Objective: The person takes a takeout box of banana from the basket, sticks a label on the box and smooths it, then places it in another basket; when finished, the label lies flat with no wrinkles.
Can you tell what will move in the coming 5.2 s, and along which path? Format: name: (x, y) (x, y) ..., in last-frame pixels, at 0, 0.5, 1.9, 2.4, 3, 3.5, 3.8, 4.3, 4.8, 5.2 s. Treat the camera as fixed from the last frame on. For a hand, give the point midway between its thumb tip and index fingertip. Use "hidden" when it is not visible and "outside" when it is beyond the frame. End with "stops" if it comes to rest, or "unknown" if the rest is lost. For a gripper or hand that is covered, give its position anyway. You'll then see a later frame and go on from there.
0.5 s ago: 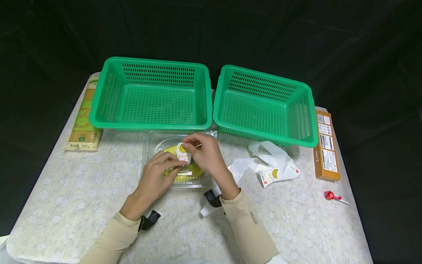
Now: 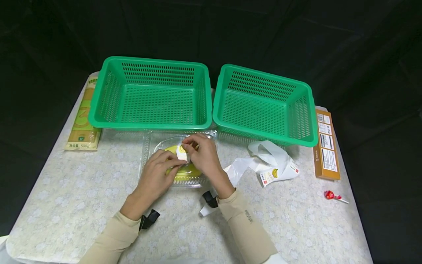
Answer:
white banana sticker label: (182, 153) (182, 154) (183, 154) (185, 154) (184, 155) (183, 155) (182, 155) (184, 158) (187, 159) (190, 159)
left hand: (193, 162) (189, 164) (192, 149) (192, 150) (173, 144) (157, 147) (157, 147) (159, 148) (161, 149) (162, 149)
right hand: (192, 143) (192, 144) (195, 155) (193, 170) (207, 163) (221, 153) (220, 154) (221, 157) (224, 158) (227, 159)

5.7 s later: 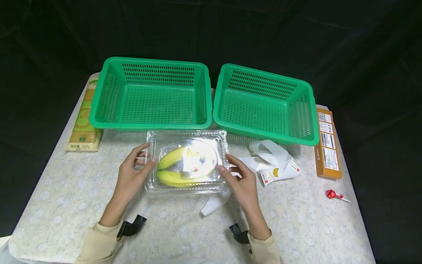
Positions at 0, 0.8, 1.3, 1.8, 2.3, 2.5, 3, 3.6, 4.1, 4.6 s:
clear plastic box of bananas: (187, 161) (191, 155) (196, 156) (201, 153) (205, 148) (205, 147) (204, 144) (210, 129) (211, 128) (215, 126)
white banana sticker label: (192, 159) (196, 154) (200, 154) (205, 152) (208, 148) (208, 146) (207, 145) (215, 129) (217, 126) (220, 123)
left hand: (163, 150) (164, 146) (166, 145) (169, 145) (172, 143) (174, 141) (175, 140) (178, 133) (183, 134) (187, 129)
right hand: (230, 160) (238, 158) (244, 159) (251, 159) (254, 160) (253, 157) (252, 154) (259, 140) (256, 141) (260, 138)

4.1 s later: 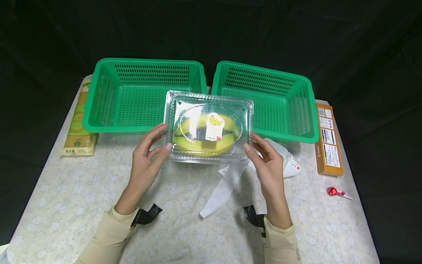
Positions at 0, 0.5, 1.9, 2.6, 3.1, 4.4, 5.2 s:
clear plastic box of bananas: (208, 128) (212, 127) (231, 119) (239, 115) (242, 114) (250, 106) (254, 104)
white banana sticker label: (214, 127) (217, 123) (237, 114) (245, 110) (248, 109) (256, 102) (260, 99)
left hand: (179, 136) (183, 131) (205, 120) (214, 118) (217, 115) (225, 106) (228, 102)
right hand: (255, 140) (259, 137) (276, 131) (284, 125) (288, 125) (294, 119) (297, 116)

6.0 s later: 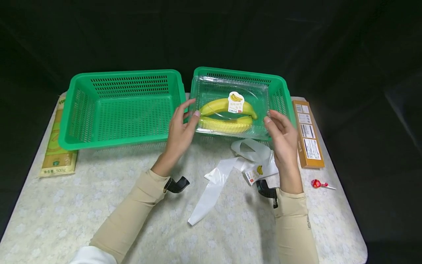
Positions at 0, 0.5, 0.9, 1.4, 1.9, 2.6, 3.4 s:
left hand: (206, 107) (207, 103) (211, 101) (216, 104) (220, 103) (224, 105) (225, 108)

